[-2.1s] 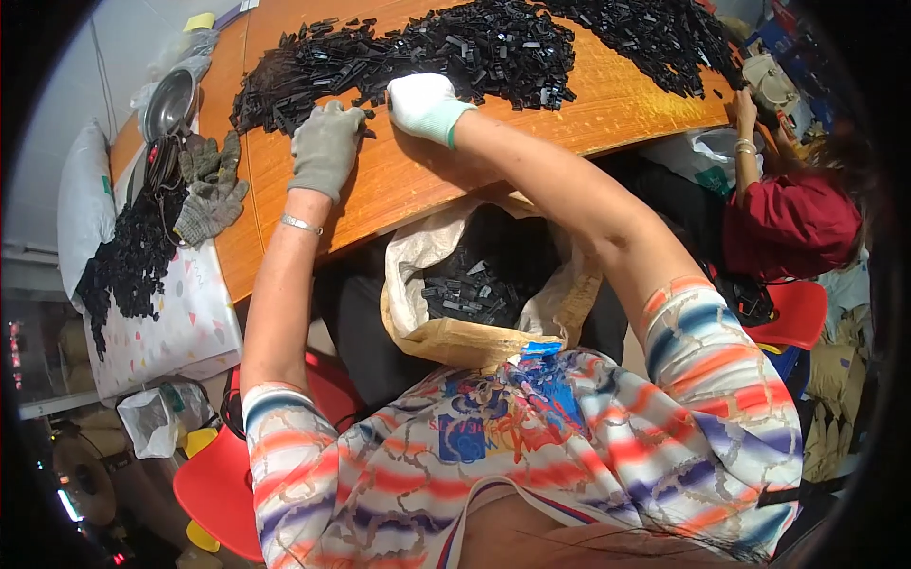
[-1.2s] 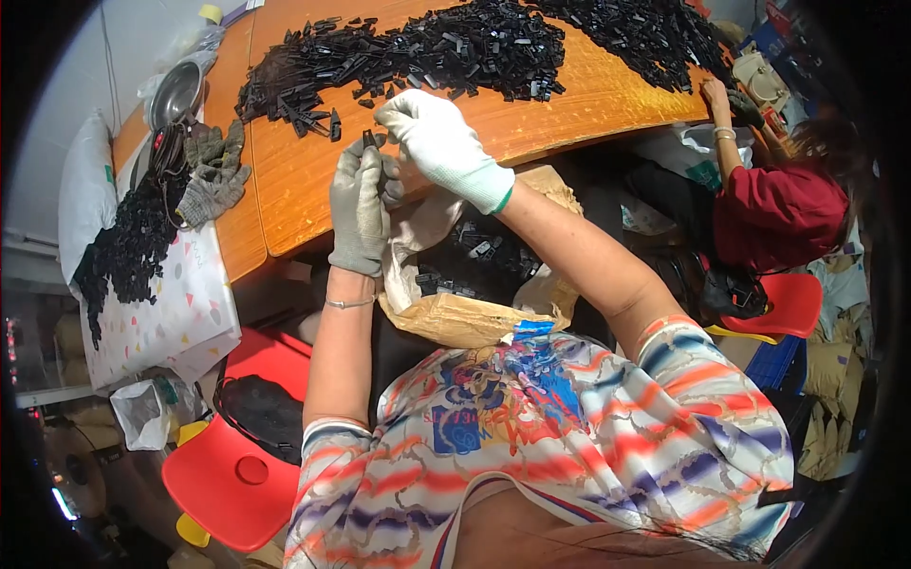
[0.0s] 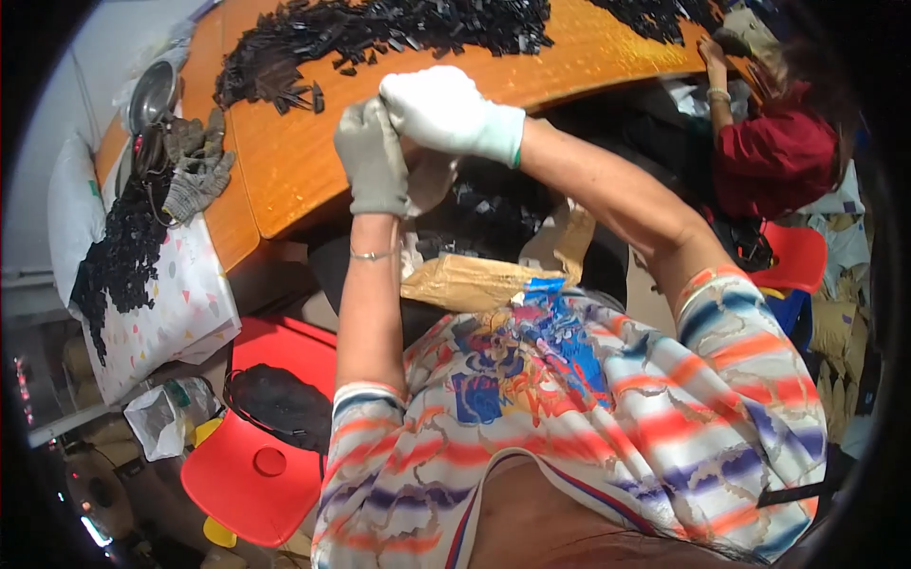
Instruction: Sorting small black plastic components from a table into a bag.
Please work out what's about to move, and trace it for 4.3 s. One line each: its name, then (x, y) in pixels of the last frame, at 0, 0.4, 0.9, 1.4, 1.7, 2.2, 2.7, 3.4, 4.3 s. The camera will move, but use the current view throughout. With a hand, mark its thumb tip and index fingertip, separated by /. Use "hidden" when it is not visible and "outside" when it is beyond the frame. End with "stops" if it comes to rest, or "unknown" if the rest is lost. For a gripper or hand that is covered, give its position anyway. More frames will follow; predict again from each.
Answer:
long black plastic piece: hidden hidden hidden hidden (331, 88) (325, 113) (324, 116) hidden (406, 149)
left hand: (376, 103)/(385, 108) (382, 120)/(392, 124) (438, 196)/(447, 194) (326, 92)/(311, 95) (328, 95)/(313, 98) (321, 117)/(339, 106) (327, 124)/(339, 120) (337, 118)/(354, 129) (395, 146)/(405, 153)
right hand: (390, 110)/(398, 101) (399, 108)/(392, 97) (438, 173)/(455, 176) (344, 75)/(348, 72) (356, 80)/(356, 74) (356, 99)/(368, 103) (336, 98)/(328, 90) (357, 119)/(360, 112) (400, 129)/(408, 136)

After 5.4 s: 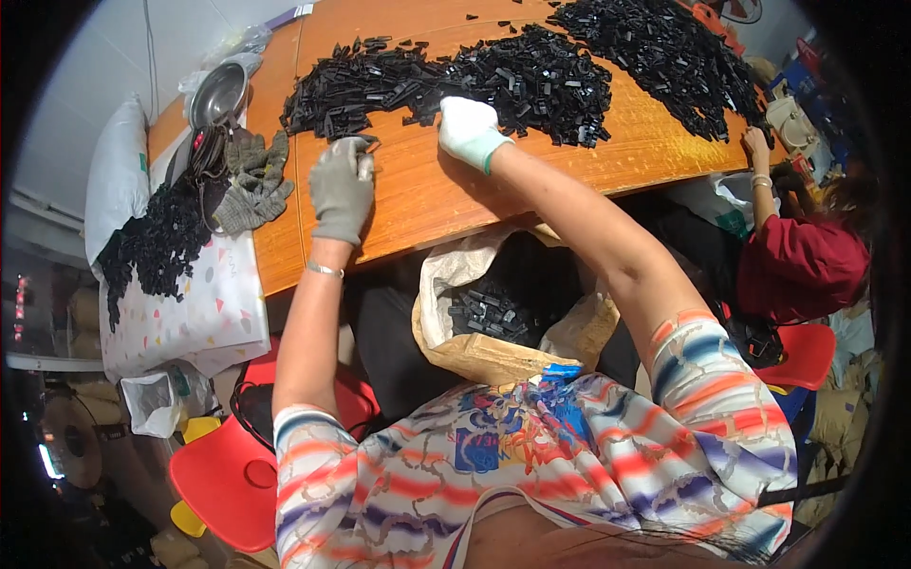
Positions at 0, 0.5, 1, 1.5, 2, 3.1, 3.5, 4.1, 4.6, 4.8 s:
long black plastic piece: (370, 147) (389, 157) (393, 166) (395, 163) (402, 149) hidden hidden hidden hidden hidden
left hand: (367, 156)/(361, 146) (386, 164)/(399, 152) (390, 173)/(402, 165) (394, 176)/(405, 171) (394, 162)/(405, 162) (399, 177)/(413, 194) (416, 154)/(430, 169) (471, 242)/(483, 253) (415, 239)/(413, 221) (346, 188)/(336, 171)
right hand: (446, 126)/(447, 122) (417, 145)/(416, 138) (399, 161)/(399, 148) (401, 168)/(403, 154) (411, 153)/(417, 142) (417, 182)/(421, 173) (428, 158)/(434, 148) (473, 233)/(487, 239) (458, 114)/(465, 112) (462, 106)/(466, 105)

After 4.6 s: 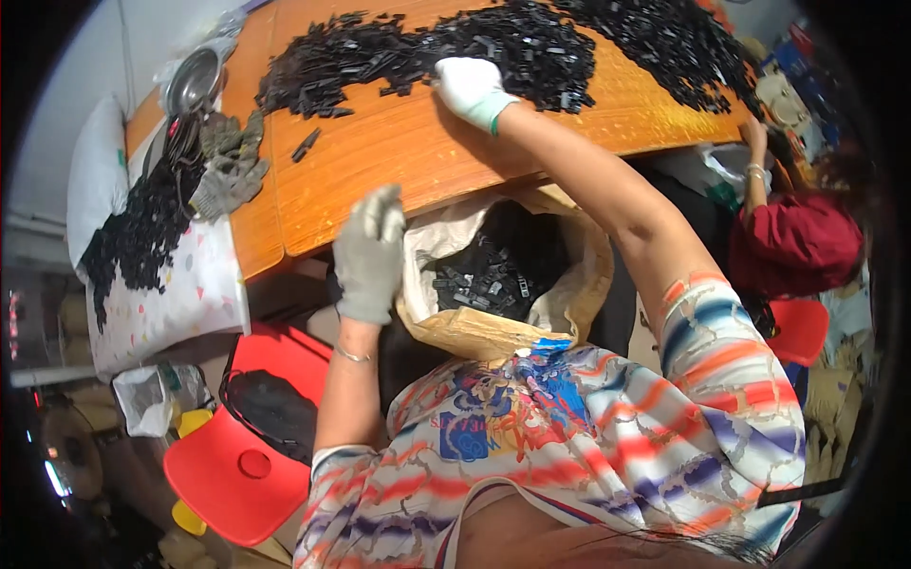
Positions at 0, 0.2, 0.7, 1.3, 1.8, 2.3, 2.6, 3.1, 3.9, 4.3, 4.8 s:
long black plastic piece: (306, 145) (306, 145) (328, 145) (327, 142) (359, 160) (368, 155) (362, 145) hidden hidden (429, 158) hidden
small black plastic clip: hidden hidden hidden hidden (394, 126) (363, 132) (359, 132) hidden hidden hidden hidden
left hand: (394, 212)/(392, 193) (323, 163)/(311, 147) (324, 146)/(315, 148) (316, 140)/(319, 132) (341, 149)/(362, 139) (352, 144)/(364, 137) (352, 144)/(362, 139) (357, 144)/(364, 144) (383, 122)/(395, 128) (413, 163)/(425, 165) (450, 244)/(454, 220)
right hand: (436, 84)/(443, 82) (441, 76)/(445, 75) (435, 90)/(427, 88) (428, 100)/(435, 96) (387, 112)/(395, 117) (368, 122)/(367, 116) (365, 125)/(366, 121) (366, 133)/(368, 126) (396, 123)/(403, 115) (440, 145)/(431, 137) (445, 159)/(457, 163)

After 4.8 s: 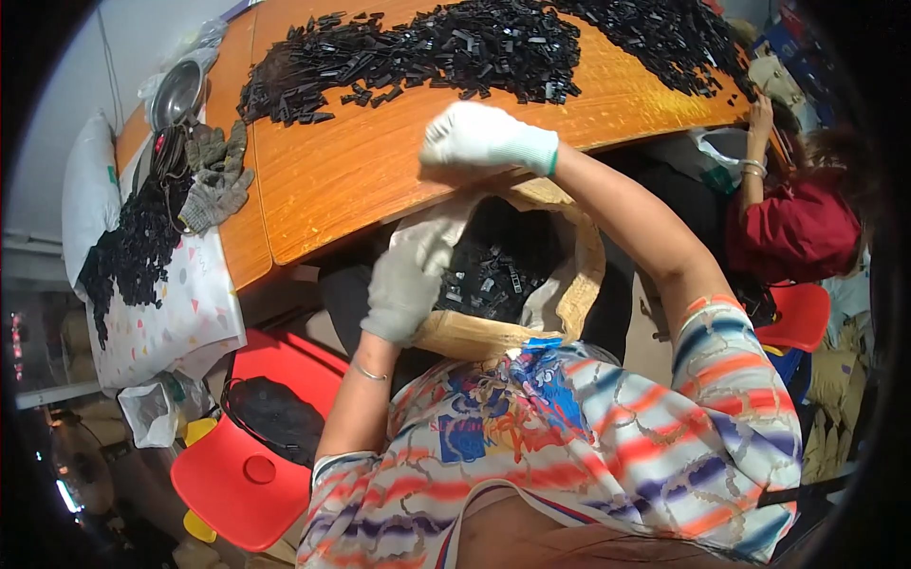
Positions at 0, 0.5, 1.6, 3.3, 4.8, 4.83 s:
long black plastic piece: hidden (325, 120) (347, 148) hidden hidden hidden
left hand: (438, 246)/(441, 221) (313, 122)/(315, 113) (349, 152)/(357, 149) (447, 260)/(451, 240) (324, 127)/(323, 119) (320, 125)/(324, 118)
right hand: (428, 160)/(442, 163) (396, 92)/(392, 90) (358, 138)/(349, 127) (424, 163)/(431, 156) (405, 138)/(412, 134) (401, 138)/(411, 134)

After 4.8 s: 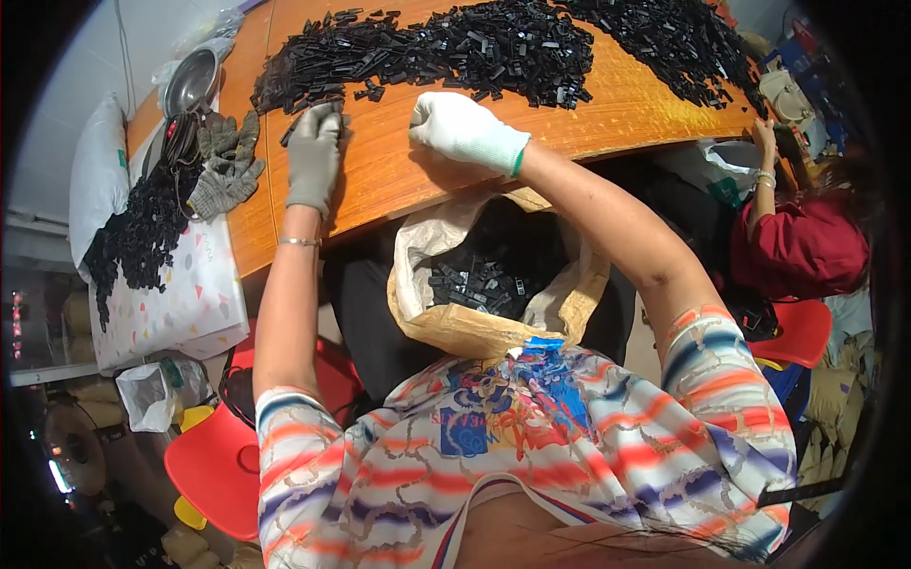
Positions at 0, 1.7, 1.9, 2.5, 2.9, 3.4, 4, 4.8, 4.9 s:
long black plastic piece: (342, 111) (381, 142) (378, 139) (397, 147) (408, 151) hidden hidden hidden hidden
long black plastic piece: (289, 132) (289, 132) (289, 132) (289, 132) (289, 132) (289, 132) (289, 132) (323, 133) (326, 131)
left hand: (335, 117)/(340, 110) (376, 146)/(386, 139) (377, 148)/(387, 143) (391, 139)/(406, 156) (405, 168)/(420, 165) (446, 233)/(461, 234) (307, 152)/(300, 137) (315, 135)/(309, 132) (323, 134)/(315, 133)
right hand: (415, 133)/(425, 130) (386, 131)/(383, 118) (385, 139)/(383, 123) (408, 144)/(414, 135) (426, 142)/(423, 139) (446, 221)/(466, 227) (377, 100)/(384, 97) (413, 110)/(417, 106) (414, 112)/(422, 113)

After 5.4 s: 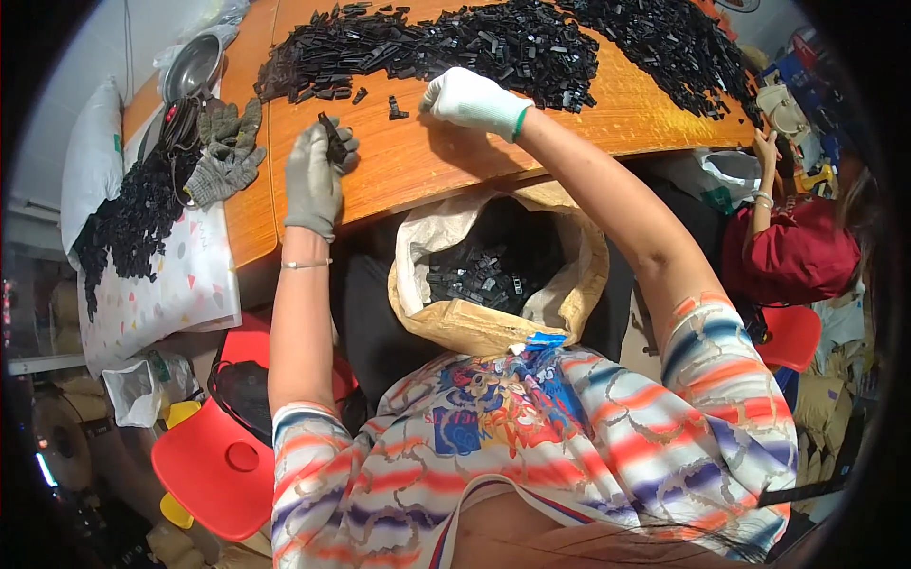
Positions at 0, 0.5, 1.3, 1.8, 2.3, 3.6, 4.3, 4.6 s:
long black plastic piece: (332, 137) (371, 150) (378, 144) (394, 144) (411, 145) hidden hidden hidden
small black plastic clip: hidden (379, 132) (381, 135) (398, 127) (416, 121) hidden hidden hidden
left hand: (316, 125)/(331, 119) (356, 141)/(374, 133) (366, 144)/(380, 153) (380, 114)/(395, 133) (395, 152)/(414, 151) (340, 88)/(337, 90) (334, 117)/(322, 111) (345, 122)/(333, 116)
right hand: (430, 111)/(433, 114) (389, 129)/(387, 123) (383, 146)/(384, 127) (397, 122)/(407, 112) (448, 129)/(427, 119) (402, 120)/(401, 117) (434, 147)/(436, 150) (417, 147)/(419, 146)

